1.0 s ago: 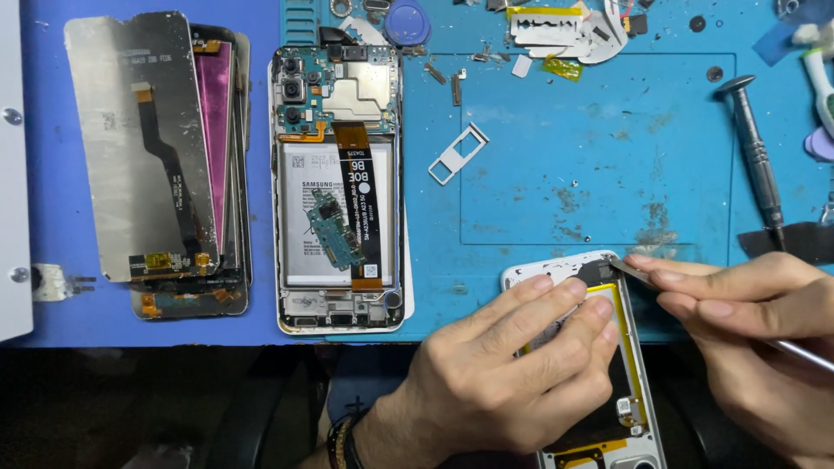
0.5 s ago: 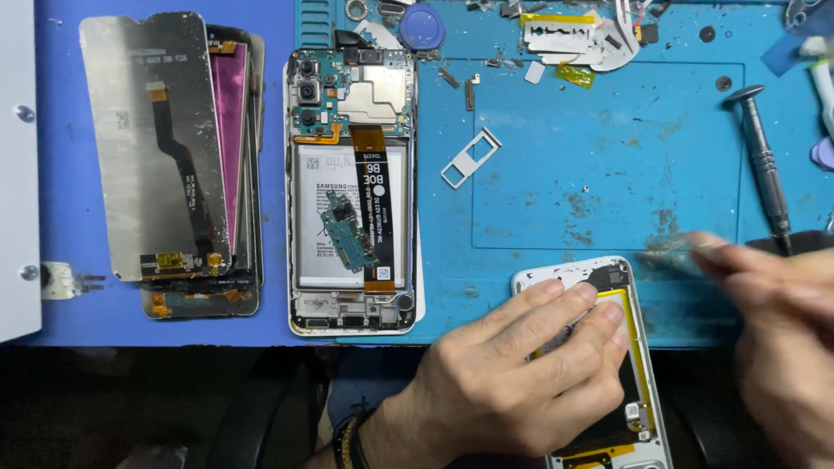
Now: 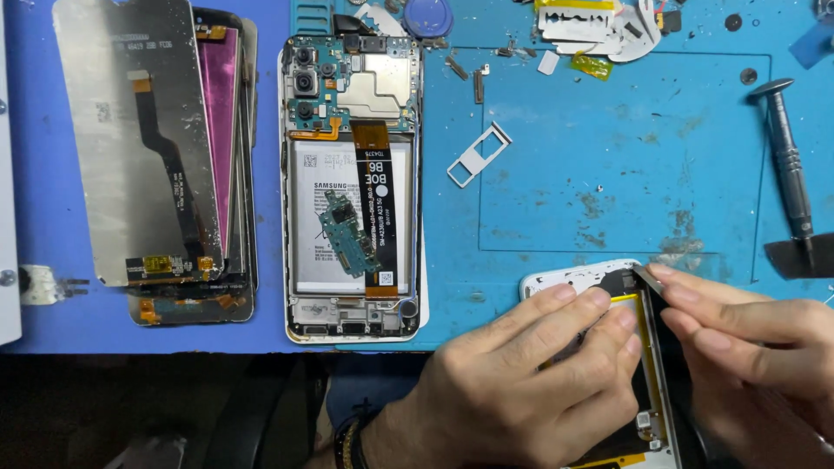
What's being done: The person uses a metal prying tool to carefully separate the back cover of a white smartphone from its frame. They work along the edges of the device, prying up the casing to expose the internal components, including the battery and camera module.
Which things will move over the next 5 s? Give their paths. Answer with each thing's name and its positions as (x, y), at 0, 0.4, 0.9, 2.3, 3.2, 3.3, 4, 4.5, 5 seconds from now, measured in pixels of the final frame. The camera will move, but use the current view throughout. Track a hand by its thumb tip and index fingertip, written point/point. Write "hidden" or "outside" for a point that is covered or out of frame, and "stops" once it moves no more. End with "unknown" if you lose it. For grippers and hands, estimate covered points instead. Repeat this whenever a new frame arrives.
metal prying tool: (723, 349) (747, 309) (731, 328) (748, 331) (732, 311) (726, 324) (736, 333) (720, 319) (725, 318)
white smartphone back frame: (606, 397) (599, 392) (603, 398) (594, 384) (590, 373) (590, 375) (585, 371) (586, 373) (592, 375)
left hand: (622, 342)/(631, 349) (616, 339)/(621, 346) (621, 343)/(625, 350) (615, 331)/(613, 347) (614, 311)/(608, 334) (615, 315)/(606, 339) (607, 312)/(601, 334) (611, 317)/(604, 338) (615, 326)/(613, 337)
right hand: (684, 331)/(686, 334) (707, 308)/(744, 300) (684, 322)/(687, 317) (701, 341)/(741, 339) (723, 323)/(688, 305) (697, 322)/(702, 317) (719, 336)/(684, 309) (705, 318)/(696, 315) (685, 327)/(695, 325)

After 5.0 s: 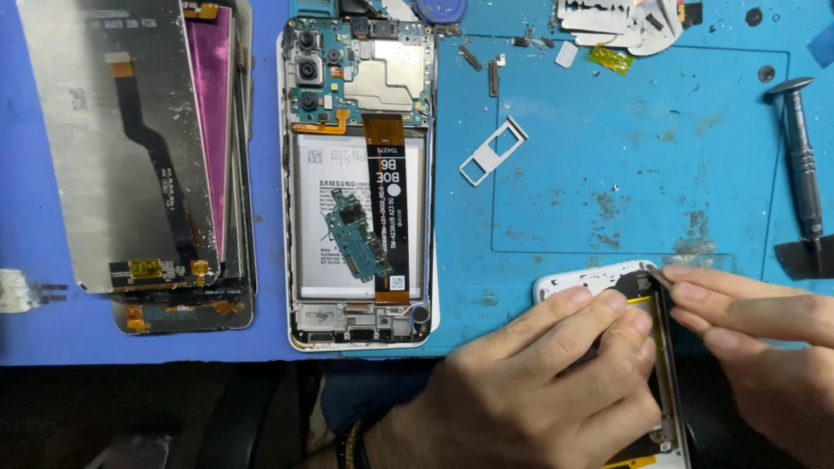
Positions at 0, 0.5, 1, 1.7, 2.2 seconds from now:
metal prying tool: (743, 332) (748, 311) (755, 312) (752, 301) (749, 296)
white smartphone back frame: (616, 401) (617, 399) (629, 401) (628, 400) (634, 405)
left hand: (641, 347)/(641, 361) (642, 342)/(649, 356) (646, 340)/(662, 351) (650, 338)/(655, 353) (649, 342)/(660, 348)
right hand: (699, 339)/(711, 338) (721, 322)/(740, 331) (725, 322)/(744, 333) (721, 324)/(736, 334) (719, 312)/(688, 298)

